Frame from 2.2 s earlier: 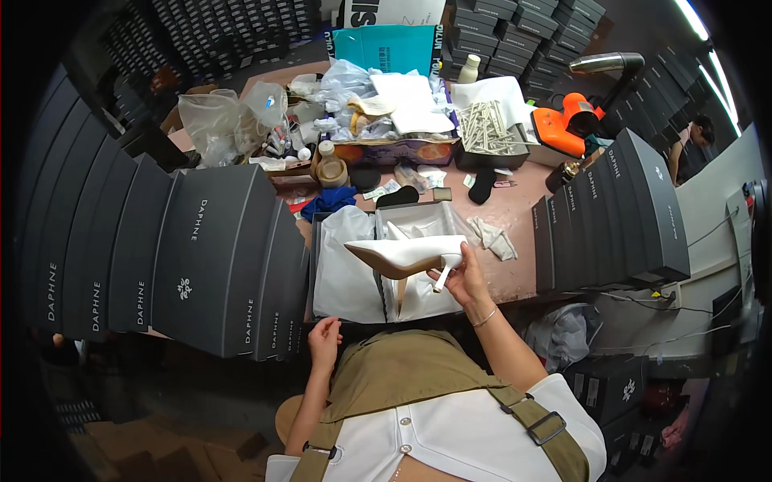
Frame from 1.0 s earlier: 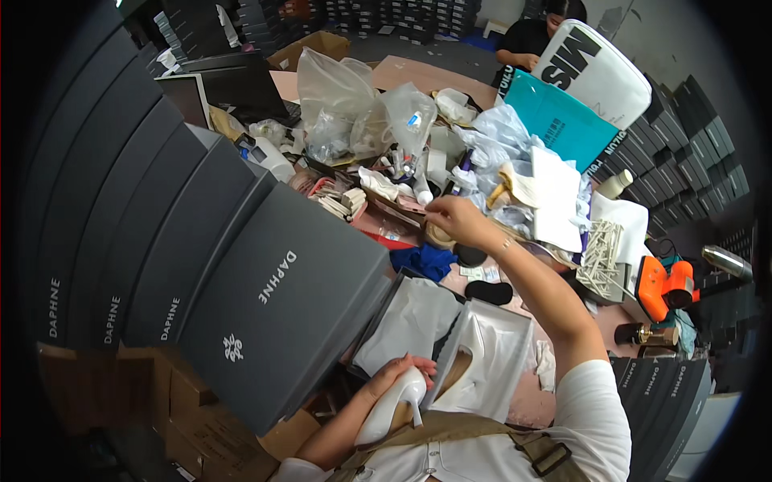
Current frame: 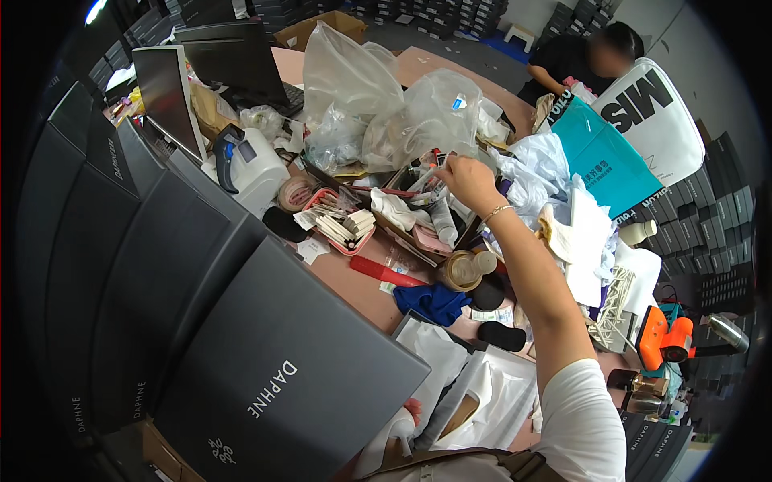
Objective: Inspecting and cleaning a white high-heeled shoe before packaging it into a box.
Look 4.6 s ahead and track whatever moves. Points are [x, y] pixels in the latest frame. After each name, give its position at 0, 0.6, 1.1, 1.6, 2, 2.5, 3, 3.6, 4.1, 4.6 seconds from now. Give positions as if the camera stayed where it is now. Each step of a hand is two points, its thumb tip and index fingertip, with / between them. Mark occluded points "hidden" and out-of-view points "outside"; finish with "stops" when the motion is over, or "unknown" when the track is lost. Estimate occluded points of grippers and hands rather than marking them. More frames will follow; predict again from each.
white high-heeled shoe: [392, 436] [392, 436] [400, 462] outside outside [413, 479] [395, 478] outside outside outside
white paint marker: hidden [469, 166] [455, 389] [502, 433] [602, 425] [524, 443] [474, 470] [545, 464] outside outside
white marker cap: hidden hidden [412, 406] [468, 452] [445, 441] [443, 428] hidden hidden hidden hidden
left hand: [395, 393]/[418, 405] [395, 394]/[417, 406] [395, 403]/[424, 406] [463, 443]/[456, 458] [440, 429]/[445, 448] [438, 415]/[442, 436] [445, 404]/[457, 420] [449, 461]/[452, 462] [455, 460]/[456, 470] [458, 463]/[457, 472]
right hand: [438, 176]/[450, 170] [474, 154]/[479, 155] [493, 371]/[492, 372] [536, 417]/[508, 424] [639, 408]/[628, 398] [548, 441]/[529, 423] outside/[450, 481] [538, 469]/[541, 444] outside outside

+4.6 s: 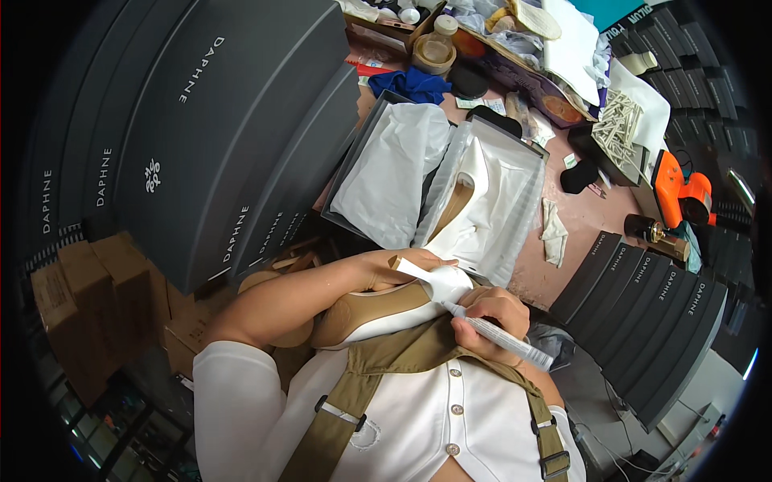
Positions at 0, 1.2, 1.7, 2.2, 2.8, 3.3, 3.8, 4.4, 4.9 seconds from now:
white high-heeled shoe: [392, 308] [392, 310] [394, 311] [394, 312] [392, 314] [393, 311] [394, 305] [380, 207] [386, 213]
white paint marker: [499, 336] [493, 338] [504, 334] [497, 338] [493, 340] [508, 329] [519, 312] [532, 282] [527, 282]
left hand: [453, 263]/[455, 280] [455, 266]/[456, 285] [455, 265]/[456, 284] [455, 267]/[457, 286] [456, 267]/[457, 289] [458, 263]/[459, 287] [453, 254]/[453, 278] [396, 121]/[414, 138] [397, 126]/[415, 148]
right hand: [454, 319]/[470, 312] [450, 315]/[461, 312] [460, 315]/[474, 312] [452, 315]/[464, 313] [450, 316]/[460, 314] [465, 314]/[479, 314] [484, 300]/[491, 299] [494, 262]/[500, 264] [485, 266]/[490, 264]

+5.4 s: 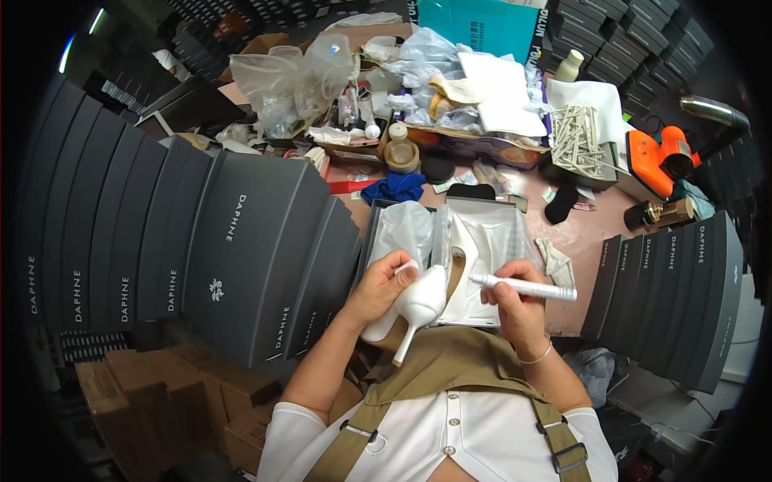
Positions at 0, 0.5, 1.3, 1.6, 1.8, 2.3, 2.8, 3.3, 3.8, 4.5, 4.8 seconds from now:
white high-heeled shoe: [410, 307] [438, 322] [391, 238] [394, 229] [391, 225] [440, 261] [422, 322] [443, 337] [456, 325] [453, 311] [419, 293]
white paint marker: [525, 287] [487, 273] [387, 91] [361, 97] hidden hidden hidden hidden hidden hidden hidden
white marker cap: [407, 268] [431, 289] hidden hidden hidden hidden hidden hidden hidden hidden hidden
left hand: [415, 267]/[417, 273] [446, 301]/[437, 292] [370, 216]/[381, 206] [380, 215]/[395, 209] [356, 208]/[376, 204] [399, 215]/[428, 217] [395, 262]/[424, 267] [426, 343]/[441, 317] [439, 319]/[459, 306] [428, 296]/[459, 302] [406, 268]/[447, 275]
right hand: [496, 283]/[500, 275] [461, 284]/[457, 278] [373, 101]/[381, 100] [355, 105]/[362, 97] [367, 103]/[366, 99] [457, 313]/[449, 277] [425, 368]/[431, 333] [437, 368]/[447, 336] [471, 337]/[462, 318] [462, 338]/[458, 312] [470, 337]/[461, 320]

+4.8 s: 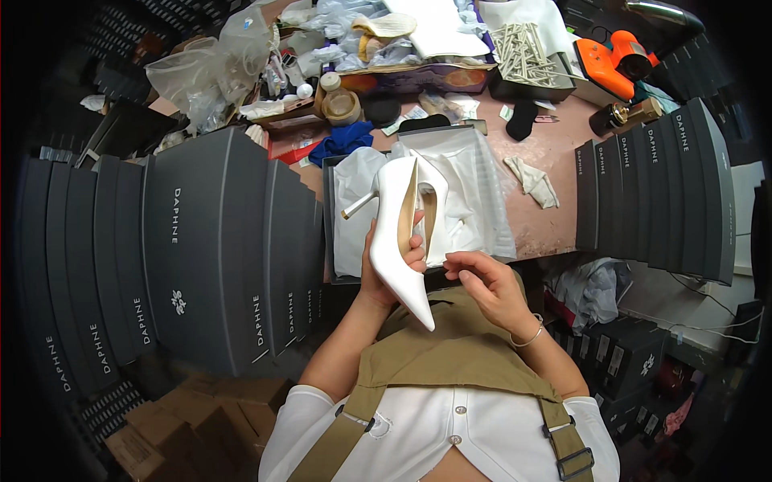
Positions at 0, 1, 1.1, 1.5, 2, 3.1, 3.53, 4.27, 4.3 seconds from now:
white high-heeled shoe: [396, 241] [406, 233] [401, 235] [439, 233] [545, 204] [536, 194] stops
white high-heeled shoe: [433, 205] [433, 205] [433, 205] [433, 205] [433, 205] [488, 197] [504, 205] [435, 255] [439, 258]
translucent white shoe bag: [352, 211] [352, 211] [352, 211] [352, 211] [352, 211] [352, 211] [375, 183] [379, 212] [378, 212]
left hand: [374, 219]/[420, 214] [393, 217]/[433, 209] [395, 220]/[429, 210] [421, 261]/[422, 222] [393, 221]/[382, 201] [413, 187]/[396, 158] [347, 159]/[346, 172] [364, 240]/[359, 228] [373, 240]/[368, 226]
right hand: [464, 274]/[450, 258] [471, 256]/[457, 242] [465, 262]/[451, 249] [519, 244]/[493, 227] [559, 245]/[572, 226] [485, 263]/[496, 216] [546, 230]/[504, 224] [502, 249]/[464, 259] [503, 253]/[466, 263]

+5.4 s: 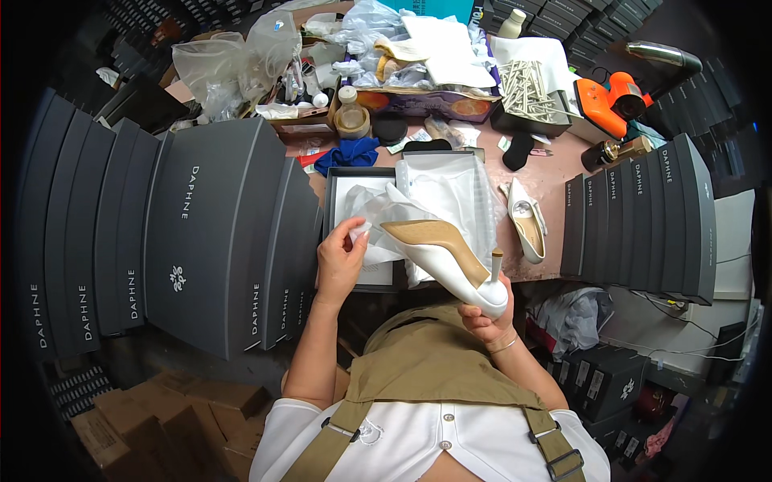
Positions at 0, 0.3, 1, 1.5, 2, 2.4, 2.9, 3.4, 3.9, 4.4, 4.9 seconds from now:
white high-heeled shoe: [526, 219] [526, 219] [526, 219] [526, 219] [526, 219] [526, 219] [526, 219] [526, 219] [526, 219] [526, 219] [552, 237]
white high-heeled shoe: [444, 259] [431, 269] [409, 271] [372, 278] [406, 257] [430, 227] [411, 211] [348, 175] [439, 238] [431, 217] [438, 234]
translucent white shoe bag: [386, 217] [395, 222] [374, 218] [375, 183] [392, 184] [398, 205] [436, 225] [392, 198] [448, 233] [439, 221] [445, 234]
translucent white shoe bag: hidden hidden hidden hidden hidden hidden hidden [404, 266] [490, 288] [437, 99] [456, 167]
left hand: [366, 239]/[360, 221] [377, 232]/[379, 197] [388, 243]/[381, 219] [340, 236]/[347, 208] [355, 222]/[357, 210] [380, 254]/[385, 236] [438, 301]/[451, 294] [363, 236]/[361, 221] [437, 209]/[442, 170] [427, 140]/[429, 128] [433, 185]/[436, 171]
right hand: [499, 270]/[470, 268] [485, 274]/[450, 283] [413, 334]/[417, 278] [412, 344]/[416, 279] [423, 319]/[422, 280] [452, 263]/[430, 239] [408, 270]/[411, 236] [409, 300]/[402, 267] [512, 289]/[493, 276] [431, 248]/[442, 224] [565, 276]/[551, 264]

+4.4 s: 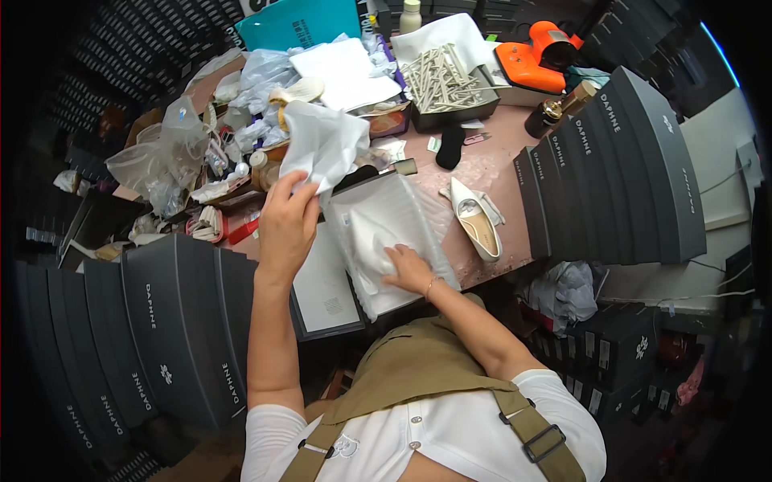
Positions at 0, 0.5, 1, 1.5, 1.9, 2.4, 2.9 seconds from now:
white high-heeled shoe: [475, 219] [500, 230] [412, 266] [405, 268] [431, 248] [476, 220] [478, 224]
white high-heeled shoe: [374, 247] [383, 263] [383, 263] [383, 263] [383, 263] [383, 263] [385, 252]
translucent white shoe bag: [378, 253] [377, 271] [377, 271] [377, 271] [377, 271] [377, 271] [385, 259]
translucent white shoe bag: [321, 145] [370, 199] [362, 238] [355, 241] [419, 245] [476, 224] [475, 233]
white foam liner sheet: [398, 235] [398, 235] [398, 235] [398, 235] [398, 235] [398, 235] [359, 249]
left hand: [315, 197]/[314, 184] [346, 231]/[343, 218] [351, 292]/[338, 279] [364, 311]/[361, 296] [429, 327]/[430, 314] [390, 325]/[393, 342] [371, 318]/[366, 317]
right hand: [384, 276]/[389, 249] [521, 272]/[506, 259] [454, 270]/[426, 280] [450, 288]/[417, 289] [463, 268]/[437, 249] [448, 272]/[448, 270] [395, 280]/[395, 256]

